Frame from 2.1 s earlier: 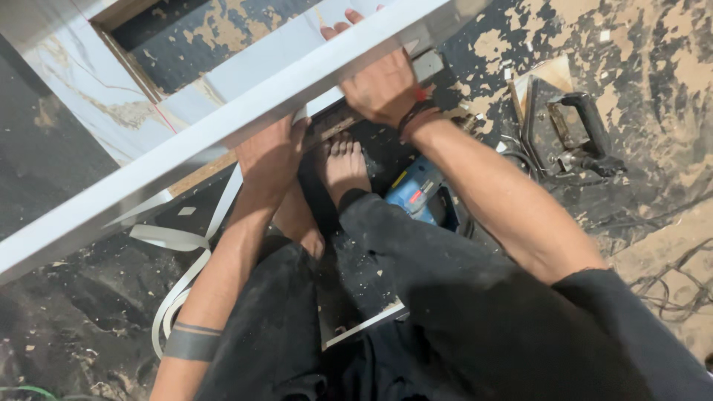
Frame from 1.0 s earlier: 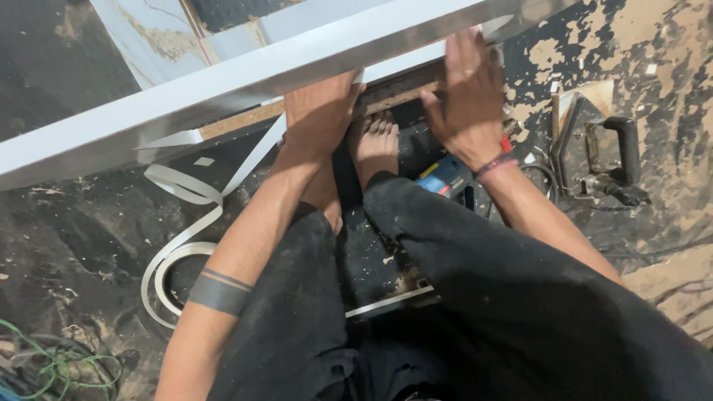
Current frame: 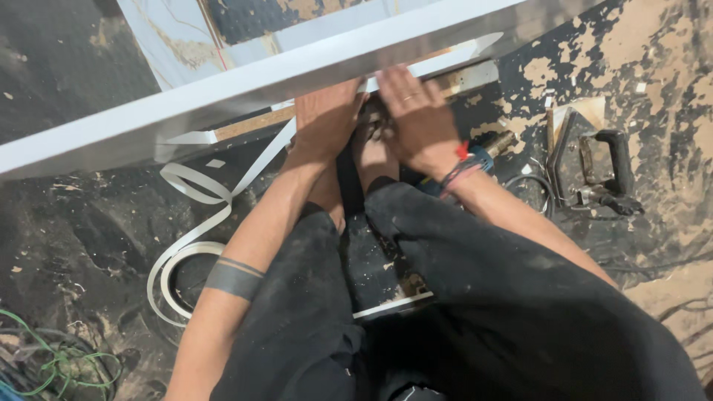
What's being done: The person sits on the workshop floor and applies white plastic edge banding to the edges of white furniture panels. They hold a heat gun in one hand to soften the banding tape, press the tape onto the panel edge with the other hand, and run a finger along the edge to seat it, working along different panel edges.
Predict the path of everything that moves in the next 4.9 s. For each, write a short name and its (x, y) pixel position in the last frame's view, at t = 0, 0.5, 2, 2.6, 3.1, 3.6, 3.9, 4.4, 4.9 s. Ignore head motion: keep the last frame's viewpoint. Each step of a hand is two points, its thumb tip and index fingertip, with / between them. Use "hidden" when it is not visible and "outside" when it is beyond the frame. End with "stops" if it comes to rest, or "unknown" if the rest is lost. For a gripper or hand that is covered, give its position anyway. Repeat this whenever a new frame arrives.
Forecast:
white edge banding tape: (281, 143) (258, 152) (250, 132) (254, 126) stops
left hand: (366, 96)/(363, 70) (347, 107)/(329, 84) (315, 100)/(317, 78) (316, 98)/(318, 83) (317, 97)/(319, 80) (316, 100)/(318, 86) (319, 105)/(320, 88) (316, 106)/(318, 92) (317, 105)/(320, 84)
right hand: (389, 133)/(392, 74) (390, 113)/(391, 66) (415, 90)/(424, 41) (420, 103)/(436, 44) (420, 97)/(430, 46) (454, 19)/outside (413, 37)/outside (448, 24)/outside (372, 72)/(370, 18)

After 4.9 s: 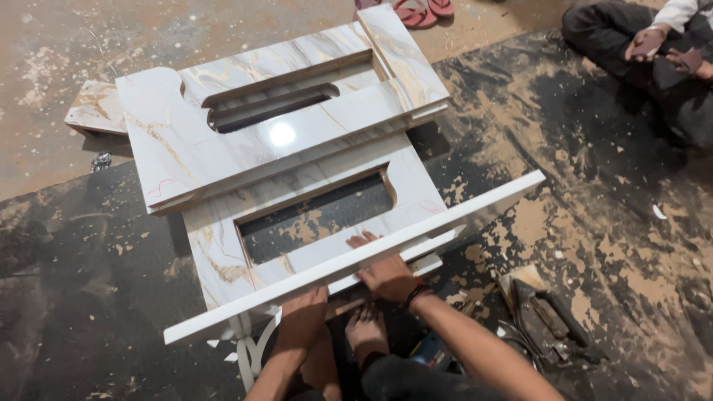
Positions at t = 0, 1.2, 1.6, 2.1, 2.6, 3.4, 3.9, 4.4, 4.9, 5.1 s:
blue heat gun: (430, 348) (430, 348) (430, 348) (430, 348) (430, 348) (430, 348) (430, 348) (430, 348) (486, 332) (493, 323)
white edge banding tape: (271, 327) (271, 323) (271, 323) (271, 324) (272, 326) (271, 323) (275, 339) (288, 352) (300, 318) (318, 300)
left hand: (320, 302)/(321, 287) (320, 296)/(320, 289) (319, 295)/(319, 287) (318, 296)/(319, 287) (318, 300)/(319, 292) (318, 296)/(318, 291) (328, 298)/(326, 284) (293, 354)/(287, 343) (305, 326)/(301, 306) (314, 313)/(310, 300)
right hand: (358, 275)/(352, 243) (383, 259)/(377, 250) (382, 258)/(375, 249) (398, 252)/(401, 253) (363, 269)/(357, 243) (418, 341)/(427, 327) (355, 314)/(362, 297) (356, 316)/(363, 300) stops

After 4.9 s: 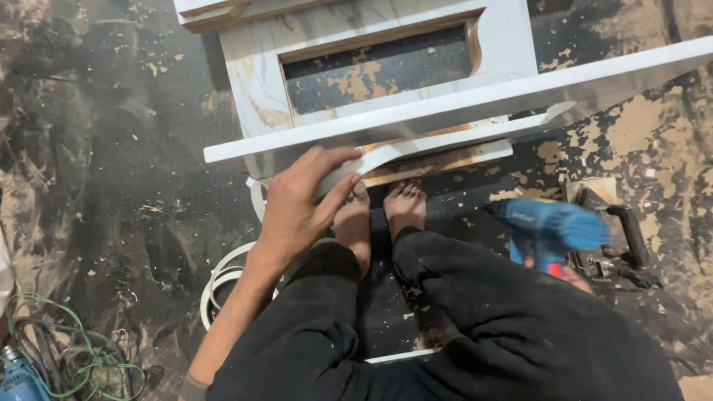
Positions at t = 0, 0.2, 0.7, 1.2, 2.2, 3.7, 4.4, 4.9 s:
blue heat gun: (551, 228) (568, 221) (527, 219) (539, 217) (628, 163) (548, 161) (607, 145) (551, 160)
white edge banding tape: (351, 169) (374, 154) (338, 161) (342, 170) (377, 161) (369, 165) stops
left hand: (355, 179)/(353, 157) (367, 167)/(365, 153) (335, 200)/(326, 161) (341, 190)/(323, 163) (385, 167)/(372, 154) (375, 174)/(366, 154) stops
right hand: (399, 191)/(408, 175) (397, 192)/(407, 176) (397, 189)/(406, 173) (397, 180)/(405, 163) (649, 219)/(601, 205) (591, 209)/(536, 195) (638, 194)/(593, 194) (589, 203)/(540, 197)

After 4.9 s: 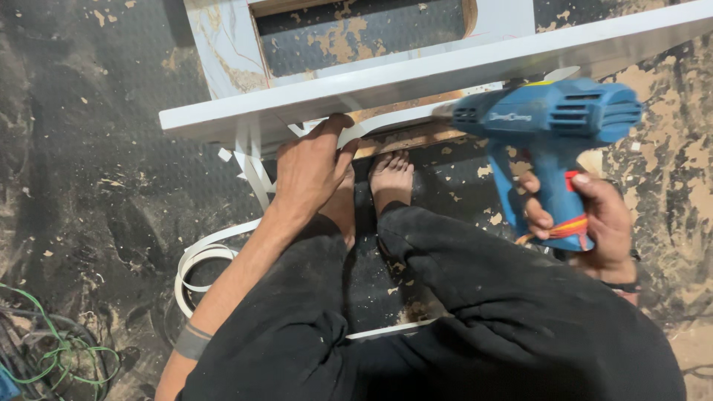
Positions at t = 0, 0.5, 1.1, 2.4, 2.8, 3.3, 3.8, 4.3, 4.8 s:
blue heat gun: (550, 128) (599, 116) (561, 122) (540, 134) (602, 110) (516, 128) (512, 128) (552, 120) (548, 128)
right hand: (583, 174)/(531, 169) (627, 169)/(583, 173) (599, 172)/(551, 172) (565, 182)/(520, 187) (595, 165)/(557, 162) (537, 171)/(500, 180) (536, 168)/(496, 179) (549, 165)/(519, 162) (547, 171)/(518, 168)

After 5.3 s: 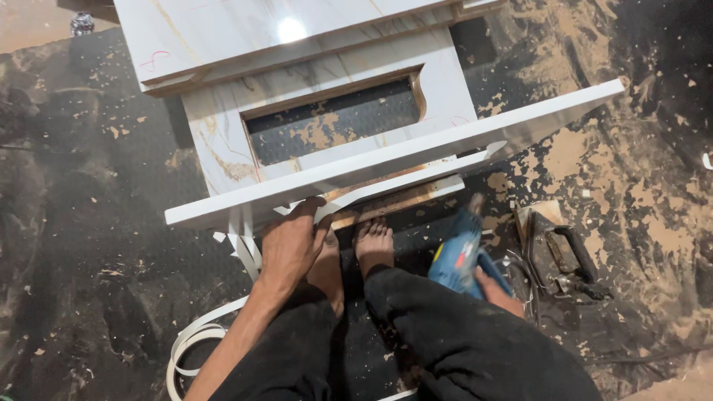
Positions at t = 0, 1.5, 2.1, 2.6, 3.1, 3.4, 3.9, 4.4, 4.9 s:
blue heat gun: (459, 258) (432, 268) stops
white edge banding tape: (326, 209) (327, 217) (325, 213) (333, 209) (325, 213) (327, 212) (332, 209) (332, 208) (342, 204)
left hand: (330, 220)/(319, 203) (329, 231)/(319, 214) (326, 226)/(314, 209) (324, 226)/(320, 210) (314, 229)/(312, 225) (314, 225)/(312, 222) (317, 225)/(315, 221) (320, 225)/(318, 221) (327, 220)/(326, 213)
right hand: (364, 223)/(375, 201) (365, 193)/(350, 169) (321, 182)/(321, 160) (410, 154)/(417, 123) (438, 159)/(432, 126) (357, 198)/(341, 168) (430, 159)/(423, 131) (426, 174)/(414, 147) (513, 157)/(529, 154)

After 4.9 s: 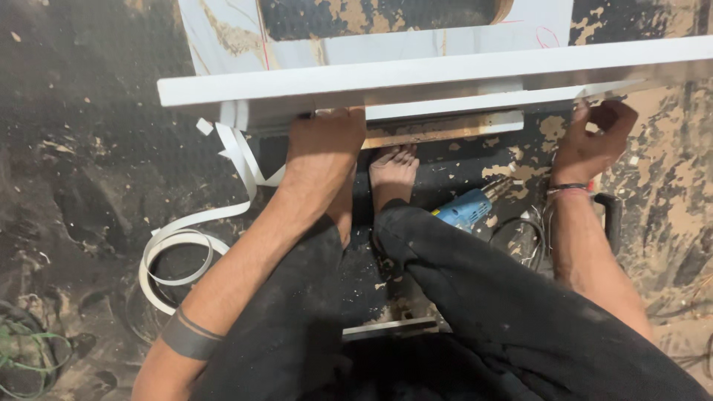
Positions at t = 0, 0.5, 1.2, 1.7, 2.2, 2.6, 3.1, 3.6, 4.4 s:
blue heat gun: (465, 211) (465, 211) (465, 211) (465, 211) (465, 211) (465, 211) (465, 211) (465, 211) (484, 208)
white edge banding tape: (370, 113) (374, 113) (376, 113) (382, 110) (372, 112) (362, 111) (262, 162) (387, 110) (376, 122)
left hand: (347, 130)/(348, 120) (351, 130)/(349, 121) (354, 128)/(351, 119) (359, 124)/(357, 116) (350, 126)/(348, 118) (342, 124)/(344, 112) (234, 202)/(222, 181) (360, 138)/(370, 98) (370, 122)/(367, 106)
right hand: (585, 97)/(608, 98) (589, 102)/(621, 90) (553, 139)/(596, 93) (532, 142)/(597, 89) (436, 140)/(466, 90) (454, 146)/(468, 88) (416, 132)/(430, 97) (405, 173)/(417, 152) (429, 182)/(446, 164)

